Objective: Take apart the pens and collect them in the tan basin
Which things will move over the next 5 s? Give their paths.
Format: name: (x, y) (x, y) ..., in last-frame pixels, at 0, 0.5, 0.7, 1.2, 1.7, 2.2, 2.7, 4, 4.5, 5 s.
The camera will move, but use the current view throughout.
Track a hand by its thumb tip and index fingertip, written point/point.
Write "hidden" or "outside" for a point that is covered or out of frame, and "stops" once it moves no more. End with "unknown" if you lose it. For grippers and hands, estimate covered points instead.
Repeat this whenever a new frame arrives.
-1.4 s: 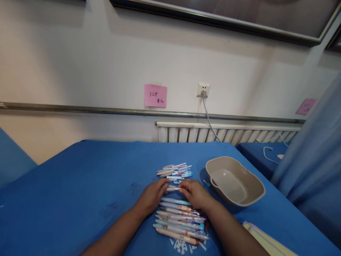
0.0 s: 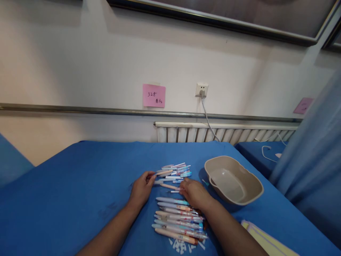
light blue pen: (173, 201) (173, 201) (173, 201) (173, 201) (172, 197) (172, 190) (172, 183) (173, 189) stops
thin white pen refill: (175, 191) (179, 186) (179, 186) (188, 177) stops
left hand: (156, 175)/(156, 174) (159, 180)/(161, 177) (157, 180)/(156, 184) (163, 183)/(165, 187) (164, 184)/(164, 188) (167, 192)/(170, 191) (160, 184)/(163, 185) (168, 190)/(170, 190) (168, 188)/(171, 190) (166, 186)/(168, 180)
right hand: (181, 192)/(181, 191) (185, 189)/(183, 185) (184, 188)/(185, 186) (182, 190)/(181, 188) (181, 202)/(180, 200) (180, 193)/(178, 194) (183, 186)/(183, 188) (180, 191)/(177, 191) stops

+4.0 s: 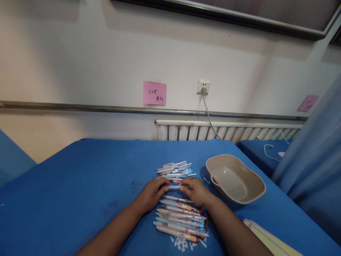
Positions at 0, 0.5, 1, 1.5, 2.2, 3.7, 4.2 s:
light blue pen: (174, 187) (175, 186) (175, 185) (177, 180) (173, 186) (170, 187) hidden
pale lavender pen: (176, 198) (176, 198) (176, 198) (176, 198) (176, 198) (176, 198) (173, 188)
left hand: (169, 188)/(171, 188) (169, 186)/(172, 188) (167, 184)/(169, 178) (162, 180)/(165, 179) (170, 190)/(172, 188) (163, 179)/(165, 179) (164, 179)/(164, 181)
right hand: (181, 189)/(178, 189) (180, 188)/(179, 188) (180, 188)/(179, 188) (186, 184)/(186, 184) (179, 190)/(176, 189) (182, 192)/(181, 190) (183, 193)/(179, 191)

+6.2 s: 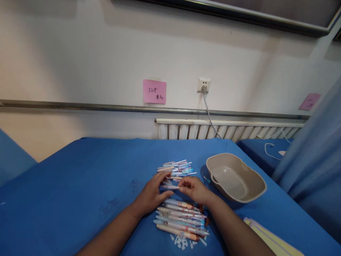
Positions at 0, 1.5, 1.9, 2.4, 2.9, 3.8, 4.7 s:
pale blue and orange pen: (177, 203) (177, 203) (177, 203) (177, 203) (172, 200) (175, 188) (174, 188)
left hand: (171, 190)/(174, 176) (163, 189)/(168, 183) (163, 186)/(165, 181) (167, 191)/(170, 182) (166, 183)/(167, 181) (170, 189)/(172, 187) (169, 185)/(169, 188)
right hand: (178, 190)/(179, 190) (182, 192)/(180, 189) (185, 189)/(183, 187) (182, 189)/(182, 185) (179, 202)/(175, 199) (180, 191)/(181, 194) (178, 191)/(179, 192)

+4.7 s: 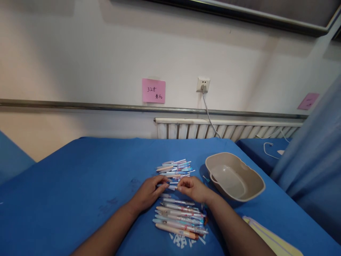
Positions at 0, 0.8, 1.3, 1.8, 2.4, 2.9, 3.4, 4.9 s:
grey-blue pen with orange barrel: hidden hidden (177, 201) (177, 201) (177, 201) (177, 201) (177, 198) (174, 193)
left hand: (168, 184)/(168, 188) (169, 185)/(172, 181) (161, 178)/(165, 177) (167, 182)/(170, 181) (158, 175)/(161, 173) (168, 188)/(170, 186) (165, 190)/(160, 195) (169, 197)/(170, 195)
right hand: (177, 190)/(178, 192) (177, 190)/(177, 191) (180, 187)/(180, 189) (178, 185)/(178, 187) (183, 188)/(184, 189) (184, 184)/(187, 186) (184, 186)/(187, 185) (180, 196)/(177, 192)

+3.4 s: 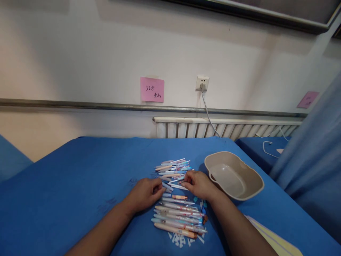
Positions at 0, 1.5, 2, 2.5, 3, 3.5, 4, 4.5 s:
grey-blue pen with orange barrel: (176, 197) (173, 193) (172, 188) (173, 189) (173, 187) (173, 187) (173, 188) (178, 188)
left hand: (164, 190)/(159, 195) (168, 196)/(169, 194) (167, 186)/(167, 192) (168, 188)/(170, 178) (169, 190)/(173, 175) (168, 187)/(172, 180) (168, 190)/(172, 179) (163, 186)/(167, 184)
right hand: (183, 185)/(186, 184) (179, 196)/(175, 191) (175, 191)/(177, 195) (175, 192)/(175, 195) (175, 191)/(175, 194) (175, 191)/(175, 193) (175, 191)/(175, 193) (183, 182)/(183, 184)

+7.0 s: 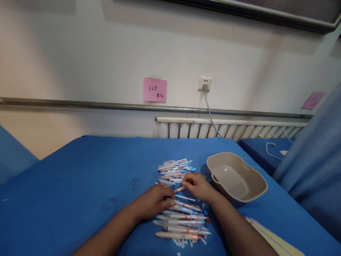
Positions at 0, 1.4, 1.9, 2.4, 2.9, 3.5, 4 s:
left hand: (176, 204)/(176, 205) (171, 185)/(174, 179) (173, 189)/(175, 176) (170, 186)/(173, 183) (170, 187)/(173, 187) (167, 185)/(170, 182) (174, 203)/(175, 200)

